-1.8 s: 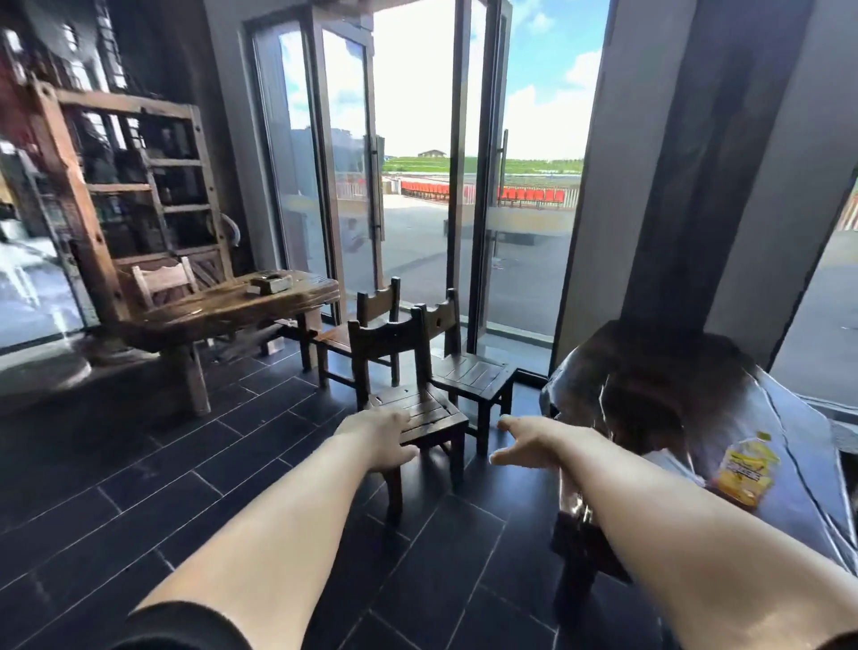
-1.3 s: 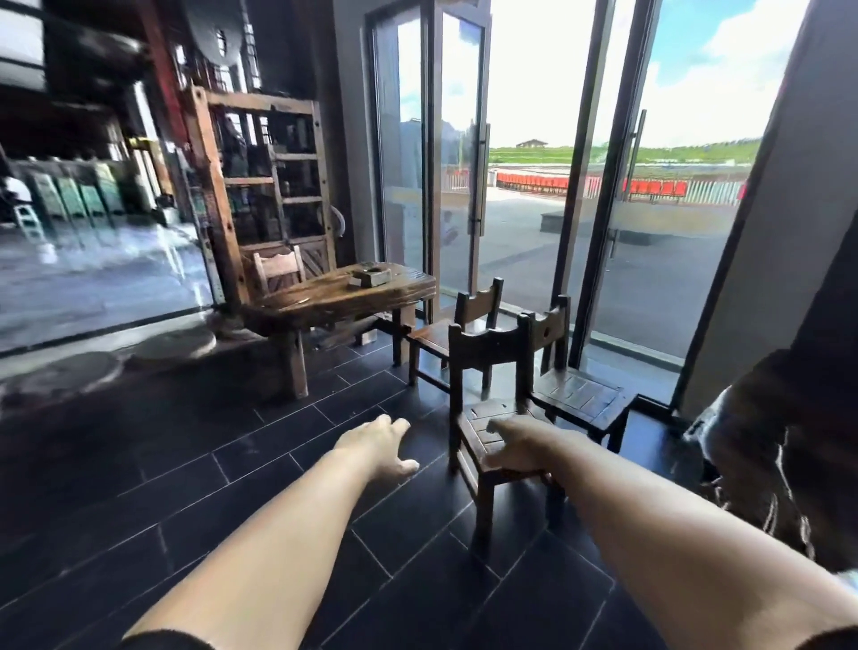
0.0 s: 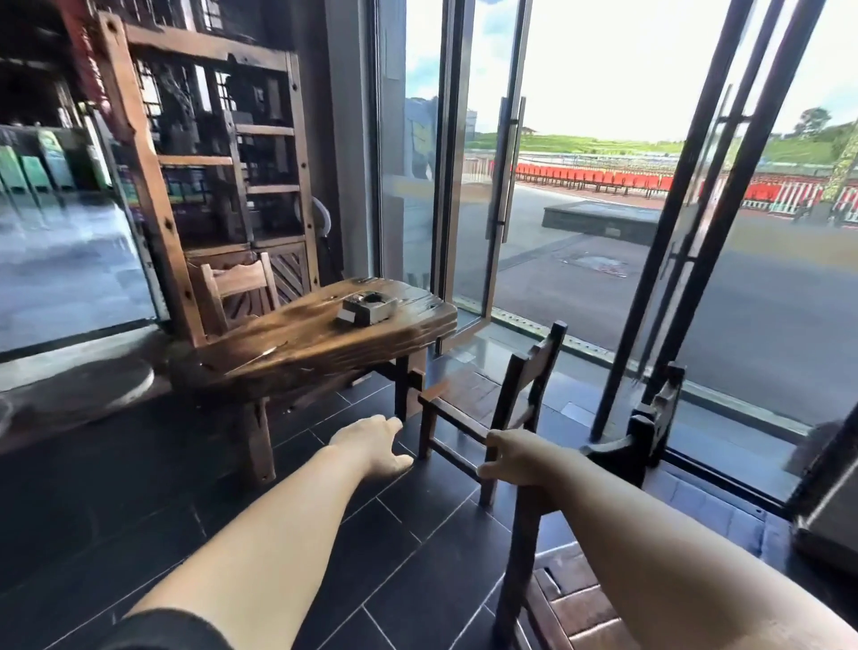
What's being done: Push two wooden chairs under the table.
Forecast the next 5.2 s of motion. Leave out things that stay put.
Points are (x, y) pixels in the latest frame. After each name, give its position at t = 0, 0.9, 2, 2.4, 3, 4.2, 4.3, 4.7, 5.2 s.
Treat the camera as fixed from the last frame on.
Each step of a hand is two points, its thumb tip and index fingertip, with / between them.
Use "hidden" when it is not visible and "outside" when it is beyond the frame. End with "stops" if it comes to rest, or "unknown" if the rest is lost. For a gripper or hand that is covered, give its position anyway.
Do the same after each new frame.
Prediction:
wooden chair with reddish slatted seat: (570, 570) (570, 570) (570, 570) (570, 570) (570, 570) (600, 584) (602, 585) (628, 593) (649, 601)
left hand: (412, 457)/(396, 428) (485, 320)/(479, 313) (619, 336)/(628, 339) (644, 384)/(662, 393) (622, 426)/(630, 438) (597, 448)/(618, 458) (597, 450)/(618, 459) (609, 457)/(625, 465) (616, 468)/(630, 467)
right hand: (476, 471)/(490, 451) (521, 334)/(531, 332) (619, 358)/(641, 380) (634, 403)/(645, 431) (602, 443)/(586, 462) (582, 455)/(569, 468) (585, 453)/(571, 469) (598, 467)/(592, 488) (613, 482)/(612, 504)

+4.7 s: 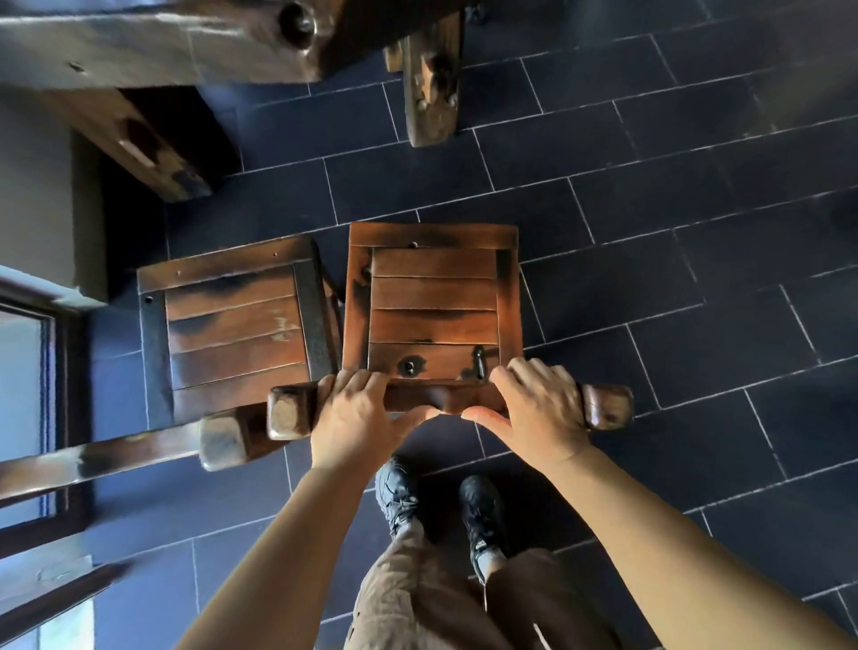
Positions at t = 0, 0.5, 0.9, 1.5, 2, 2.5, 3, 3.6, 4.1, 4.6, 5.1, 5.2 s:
wooden chair with reddish slatted seat: (433, 335) (421, 313) (424, 304) (398, 217) (388, 155) (383, 128) (383, 128) (396, 152) stops
left hand: (427, 409)/(385, 391) (438, 383)/(385, 381) (437, 369)/(386, 363) (410, 230)/(362, 232) (392, 137)/(347, 152) (381, 89)/(339, 104) (383, 87)/(341, 102) (364, 109)/(336, 68) (355, 231)/(315, 191) (214, 299)/(196, 249) (12, 362)/(15, 321) outside/(12, 336)
right hand: (468, 406)/(506, 387) (466, 370)/(499, 349) (465, 354)/(501, 336) (433, 220)/(463, 214) (414, 135)/(442, 133) (404, 83)/(433, 87) (403, 81)/(431, 83) (421, 100)/(431, 67) (428, 184)/(437, 140) (282, 290)/(300, 245) (69, 361)/(122, 311) (63, 380)/(117, 330)

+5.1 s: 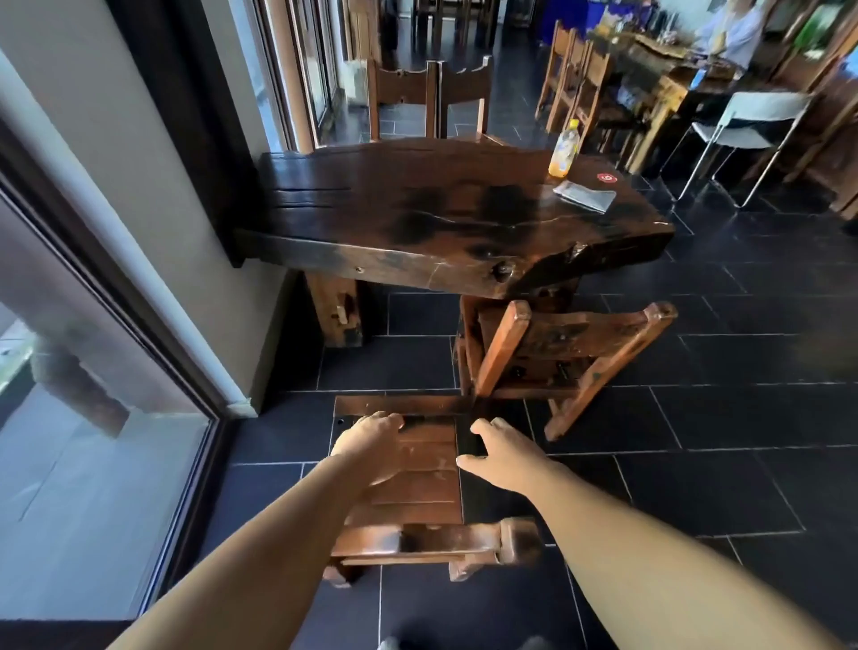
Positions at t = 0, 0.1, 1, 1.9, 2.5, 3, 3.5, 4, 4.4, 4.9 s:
wooden chair with dark-edged seat: (409, 489) (409, 489) (403, 488) (405, 441) (409, 397) (409, 364) (408, 345) stops
left hand: (412, 448)/(402, 422) (402, 454)/(398, 432) (389, 547)/(364, 533) (394, 470)/(371, 455) (405, 400)/(384, 389) (403, 354)/(386, 347) (404, 327)/(388, 321) (404, 322)/(387, 316) (402, 341)/(387, 321) (413, 365)/(399, 335)
right hand: (457, 455)/(472, 430) (445, 467)/(460, 441) (423, 549)/(452, 533) (426, 471)/(448, 456) (433, 403)/(452, 392) (428, 356)/(446, 347) (426, 330)/(443, 321) (424, 325)/(440, 315) (436, 336)/(444, 314) (455, 360)/(466, 336)

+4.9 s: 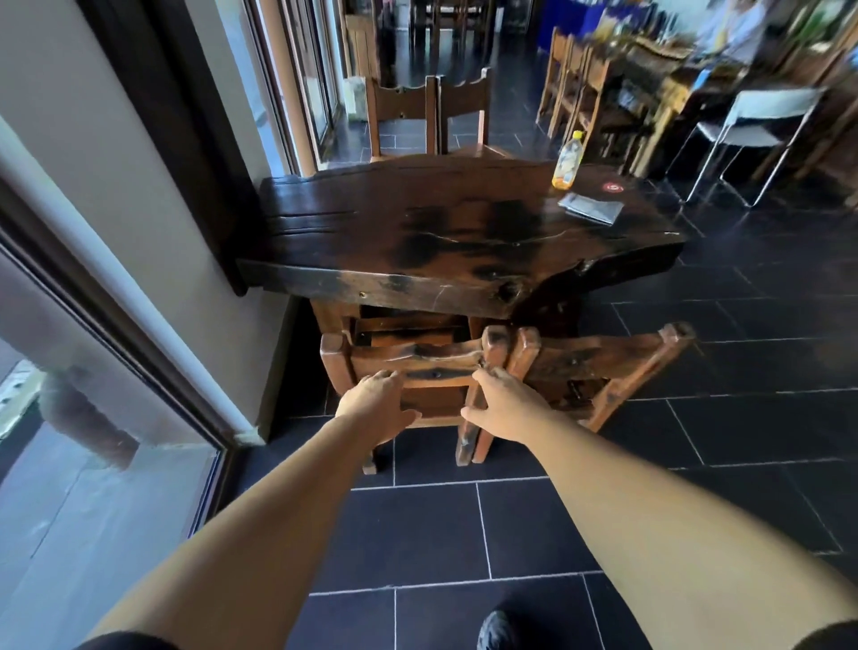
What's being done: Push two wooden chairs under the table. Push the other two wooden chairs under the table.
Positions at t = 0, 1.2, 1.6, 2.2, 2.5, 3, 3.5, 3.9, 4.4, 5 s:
left hand: (419, 412)/(403, 379) (752, 355)/(728, 328) (760, 294)/(740, 275) (767, 233)/(750, 219) (765, 210)/(748, 201) (753, 173)/(733, 169) (689, 135)/(673, 134) (658, 115)/(645, 115) (626, 88)/(613, 88) (570, 68)/(561, 67)
right hand: (463, 406)/(474, 377) (803, 367)/(809, 352) (803, 299)/(808, 289) (797, 241)/(797, 234) (799, 209)/(796, 205) (781, 165)/(775, 163) (712, 125)/(707, 124) (678, 106)/(674, 105) (638, 81)/(633, 81) (581, 62)/(575, 61)

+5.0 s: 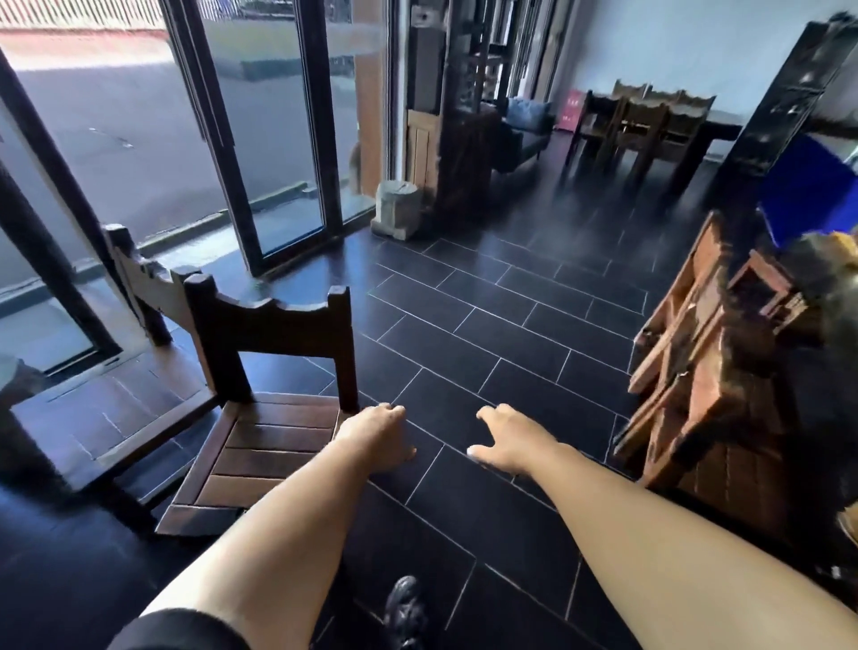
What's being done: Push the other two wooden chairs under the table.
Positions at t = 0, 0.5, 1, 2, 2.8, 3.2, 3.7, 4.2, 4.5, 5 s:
wooden chair with honey-brown slatted seat: (268, 429) (268, 429) (268, 429) (268, 429) (268, 429) (281, 423) (278, 431) (258, 443) (234, 444) (215, 446)
left hand: (415, 450)/(398, 424) (413, 312)/(399, 300) (395, 240)/(380, 233) (234, 260)/(212, 273) (280, 277)/(282, 294) (285, 297)/(302, 315) (283, 309)/(308, 321) (273, 324)/(297, 341) (256, 334)/(276, 355) (244, 338)/(260, 362)
right hand: (469, 449)/(482, 420) (449, 311)/(457, 301) (426, 238)/(425, 231) (247, 238)/(229, 238) (268, 284)/(249, 302) (267, 294)/(243, 314) (268, 309)/(239, 326) (260, 320)/(237, 326) (246, 323)/(226, 329) (236, 332)/(218, 331)

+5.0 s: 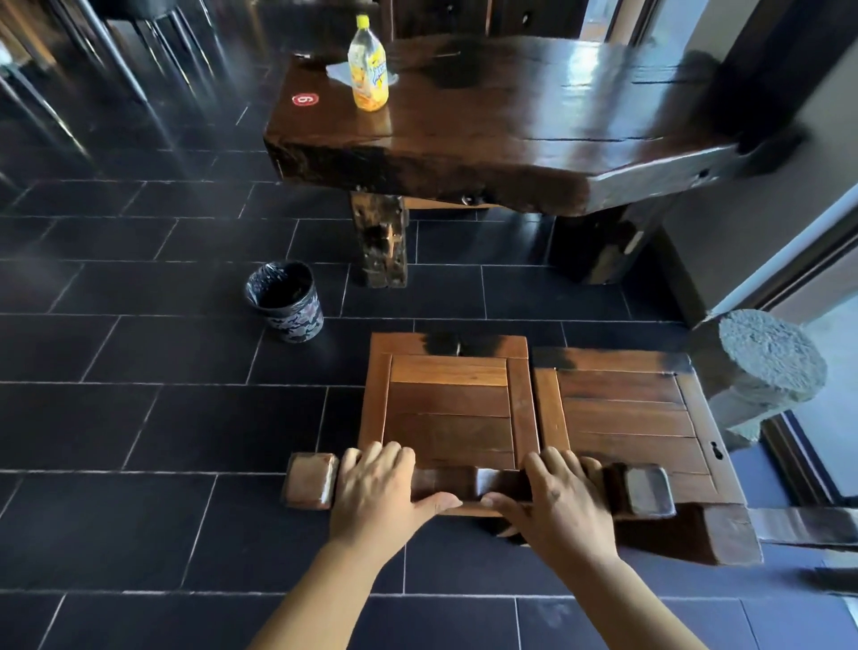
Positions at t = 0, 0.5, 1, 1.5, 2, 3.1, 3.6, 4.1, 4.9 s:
wooden chair with honey-brown slatted seat: (452, 429) (439, 405) (448, 322) (453, 264) (457, 261) (462, 290) stops
left hand: (456, 489)/(402, 479) (436, 452)/(385, 443) (458, 329)/(416, 323) (462, 250)/(425, 253) (468, 241)/(431, 247) (482, 265)/(455, 238) (514, 319)/(477, 274) (684, 367)/(632, 311) outside/(830, 369)
right hand: (486, 493)/(532, 487) (462, 454)/(506, 451) (475, 332)/(503, 321) (477, 250)/(502, 249) (482, 241)/(506, 240) (519, 283)/(519, 249) (600, 345)/(601, 297) (745, 392)/(733, 327) outside

